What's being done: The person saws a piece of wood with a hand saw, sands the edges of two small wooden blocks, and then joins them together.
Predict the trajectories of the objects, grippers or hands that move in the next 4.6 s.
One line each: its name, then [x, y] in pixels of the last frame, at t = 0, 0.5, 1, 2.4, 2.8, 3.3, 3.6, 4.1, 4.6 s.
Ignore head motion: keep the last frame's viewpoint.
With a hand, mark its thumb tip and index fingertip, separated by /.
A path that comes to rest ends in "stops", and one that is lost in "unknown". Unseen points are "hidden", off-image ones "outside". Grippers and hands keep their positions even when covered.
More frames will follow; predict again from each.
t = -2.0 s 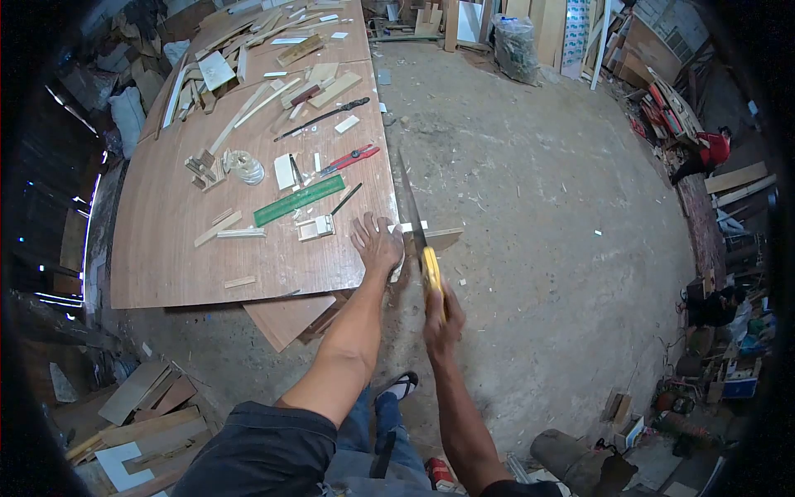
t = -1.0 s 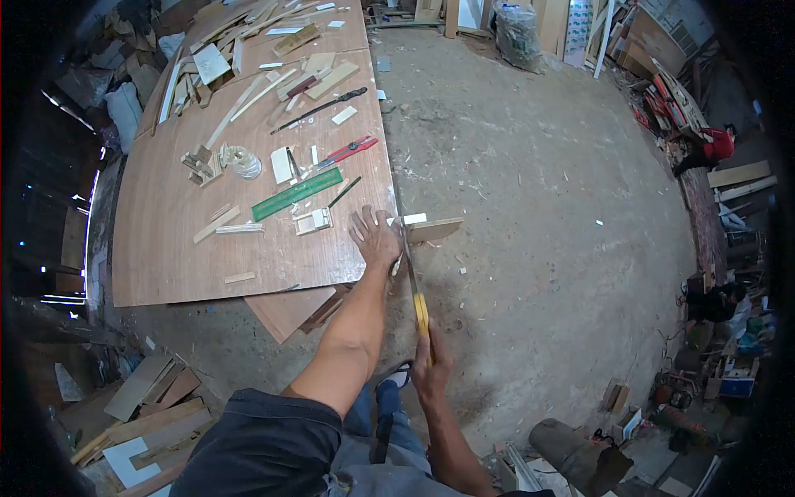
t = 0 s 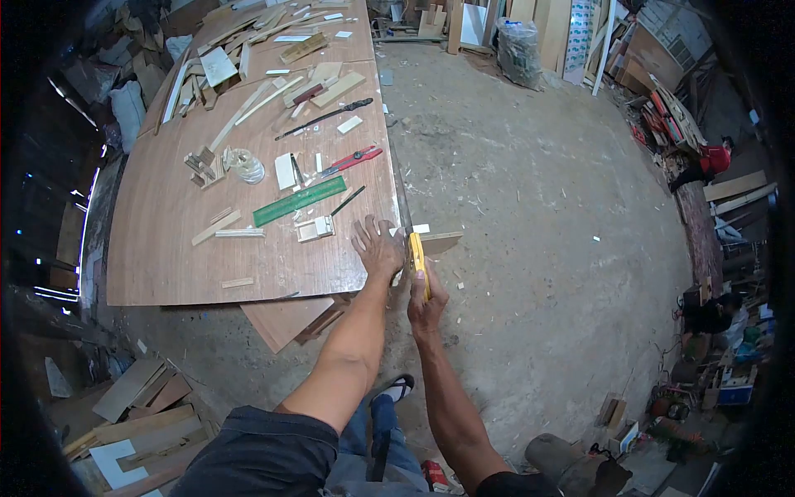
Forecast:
hand saw with yellow handle: [414, 239] [416, 276] [448, 315] [430, 349] [422, 240] [411, 242] [417, 276] [453, 350] [417, 258]
right hand: [423, 272]/[426, 258] [424, 325]/[431, 308] [457, 379]/[463, 363] [445, 405]/[451, 389] [434, 292]/[441, 277] [418, 281]/[424, 266] [425, 327]/[433, 309] [458, 407]/[467, 392] [425, 313]/[441, 287]

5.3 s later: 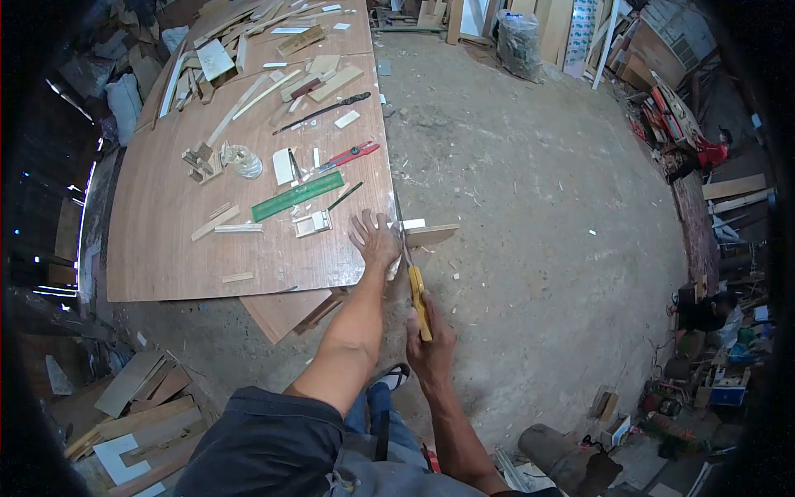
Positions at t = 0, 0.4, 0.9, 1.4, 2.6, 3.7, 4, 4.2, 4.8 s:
hand saw with yellow handle: [410, 263] [414, 277] [416, 289] [419, 278] [429, 254] [408, 234] stops
right hand: [411, 313]/[428, 289] [416, 330]/[430, 306] [421, 346]/[434, 326] [426, 328]/[436, 308] [440, 299]/[455, 278] [411, 272]/[422, 258] [406, 268]/[416, 255] [412, 258]/[419, 245] [411, 257]/[417, 247]

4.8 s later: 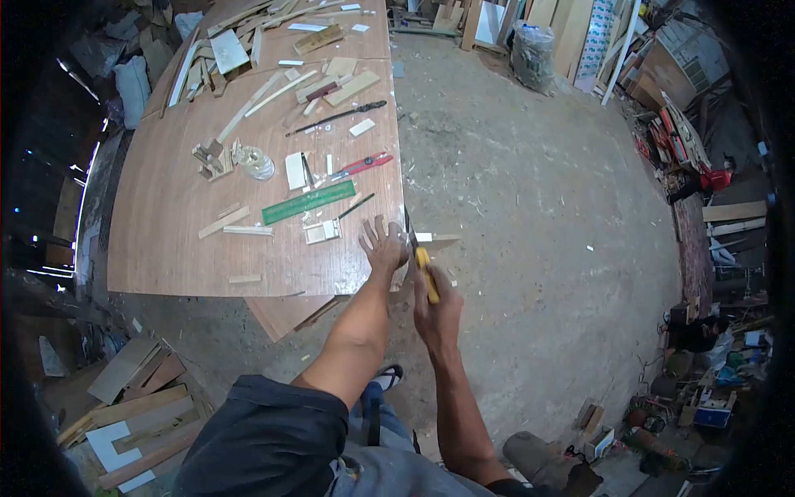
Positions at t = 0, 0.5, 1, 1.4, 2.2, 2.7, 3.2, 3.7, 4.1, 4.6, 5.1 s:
hand saw with yellow handle: [420, 253] [423, 266] [479, 348] [472, 378] [433, 337] [421, 360] [500, 375] [463, 250] [344, 83] [303, 66] [302, 58]
small pale wooden block: [424, 237] [404, 291] [384, 344] [384, 344] [383, 341] [394, 342] [370, 364] [343, 308] [319, 272] [300, 260] [300, 260]
small pale wooden block: [404, 237] [403, 236] [414, 238] [410, 331] [397, 336] [392, 338] [367, 369] [348, 326] [314, 281] [292, 286] [350, 288]
left hand: [403, 241]/[396, 228] [403, 236]/[394, 226] [411, 248]/[401, 230] [412, 332]/[407, 329] [380, 343]/[379, 338] [393, 346]/[395, 337] [380, 369]/[379, 366] [348, 311]/[350, 299] [323, 278]/[319, 273] [291, 274]/[284, 277] [339, 285]/[340, 281]
right hand: [424, 280]/[430, 270] [427, 294]/[434, 284] [480, 377]/[487, 368] [446, 407]/[450, 399] [403, 364]/[404, 355] [391, 393]/[394, 385] [450, 425]/[451, 418] [455, 311]/[454, 296] [373, 146]/[365, 128] [333, 93]/[324, 89] [328, 81]/[320, 75]

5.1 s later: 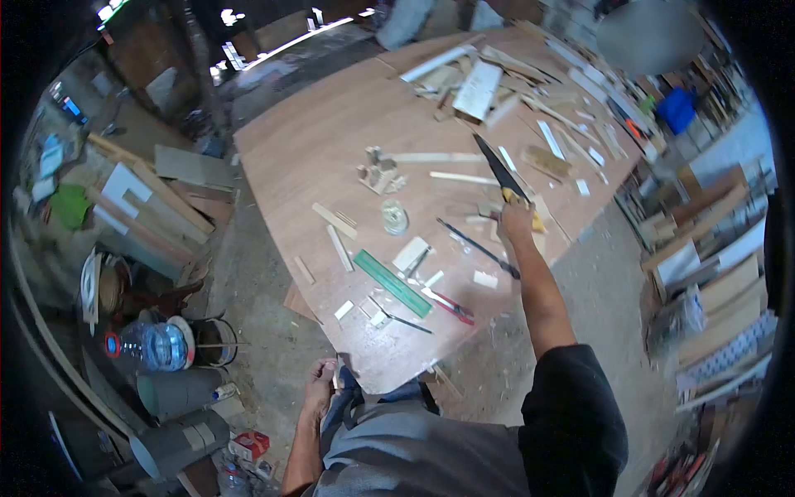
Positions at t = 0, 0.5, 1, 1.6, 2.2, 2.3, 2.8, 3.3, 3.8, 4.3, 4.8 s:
small pale wooden block: [335, 372] [307, 330] [381, 309] [394, 330] [390, 331] [397, 343] [398, 322] [405, 341] [413, 337] [422, 338] [426, 337]
wooden sanding stick with maroon sandpaper: [494, 214] [477, 207] [407, 322] [435, 316] [413, 348] [432, 320] [425, 339] [435, 319] [426, 332] [432, 347] [436, 342]
left hand: [332, 363]/[337, 361] [311, 338]/[309, 326] [385, 312]/[393, 298] [396, 336]/[403, 325] [399, 332]/[405, 322] [409, 346]/[416, 338] [406, 326]/[411, 318] [416, 346]/[422, 339] [414, 338]/[418, 324] [424, 341]/[428, 327] [421, 338]/[424, 325]
right hand: [505, 220]/[507, 207] [470, 203]/[475, 179] [404, 303]/[412, 285] [440, 300]/[439, 301] [420, 339]/[423, 324] [439, 314]/[439, 306] [431, 330]/[426, 325] [446, 311]/[437, 311] [434, 331]/[445, 312] [432, 349]/[446, 328] [443, 336]/[447, 317]

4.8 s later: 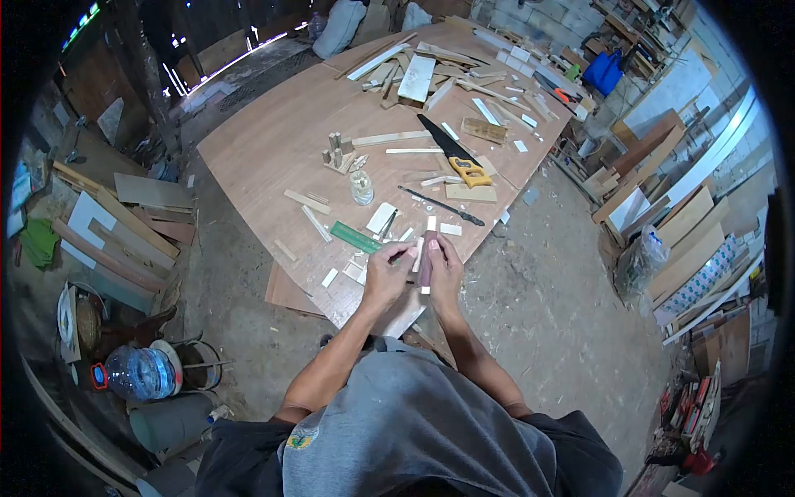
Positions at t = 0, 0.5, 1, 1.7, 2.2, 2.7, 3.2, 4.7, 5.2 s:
small pale wooden block: [417, 255] [419, 256] [410, 236] [420, 248] stops
wooden sanding stick with maroon sandpaper: [427, 256] [432, 237] [417, 268] [432, 230] [433, 226] [425, 249] [425, 250] [433, 238] [444, 222]
left hand: [414, 256]/[413, 246] [422, 256]/[421, 247] [414, 237]/[413, 232] [419, 248]/[414, 235] [424, 253]/[424, 242] [417, 247]/[418, 238] [414, 248]/[415, 238] [426, 251]/[425, 243] [416, 242]/[413, 240]
right hand: [433, 243]/[432, 232] [437, 226]/[441, 210] [425, 248]/[432, 232] [438, 219]/[444, 203] [437, 226]/[442, 213] [423, 246]/[433, 226] [422, 243]/[431, 225] [435, 226]/[440, 218] [456, 205]/[449, 199]

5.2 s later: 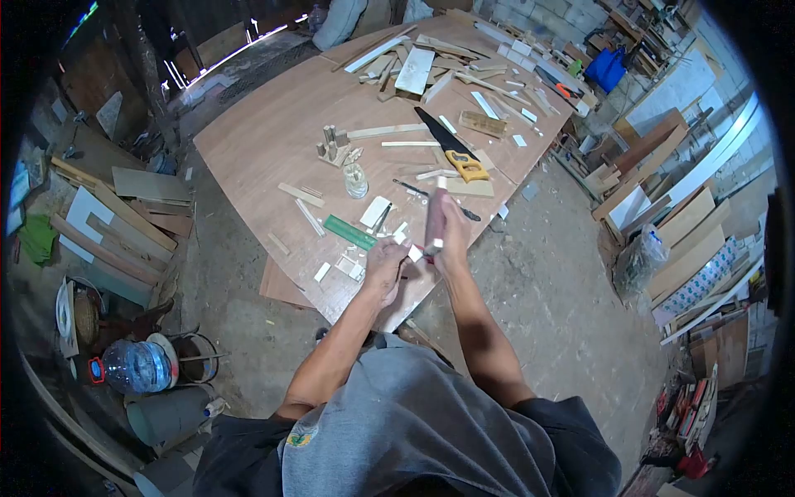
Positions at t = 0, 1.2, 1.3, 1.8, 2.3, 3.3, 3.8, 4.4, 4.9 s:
wooden sanding stick with maroon sandpaper: [436, 217] [427, 236] [424, 255] [428, 228] [438, 244] [429, 263] [432, 229] [422, 244] [426, 234]
left hand: [406, 237]/[404, 235] [414, 237]/[412, 234] [412, 236]/[409, 232] [409, 239]/[409, 237] [415, 245]/[414, 235] [421, 257]/[415, 241] [422, 260]/[414, 249] [413, 257]/[408, 246] [417, 254]/[413, 241]
right hand: [449, 200]/[442, 194] [434, 224]/[423, 223] [432, 230]/[420, 229] [435, 215]/[439, 208] [445, 231]/[440, 222] [434, 250]/[436, 235] [439, 217]/[441, 203] [424, 233]/[428, 217] [431, 223]/[434, 206]

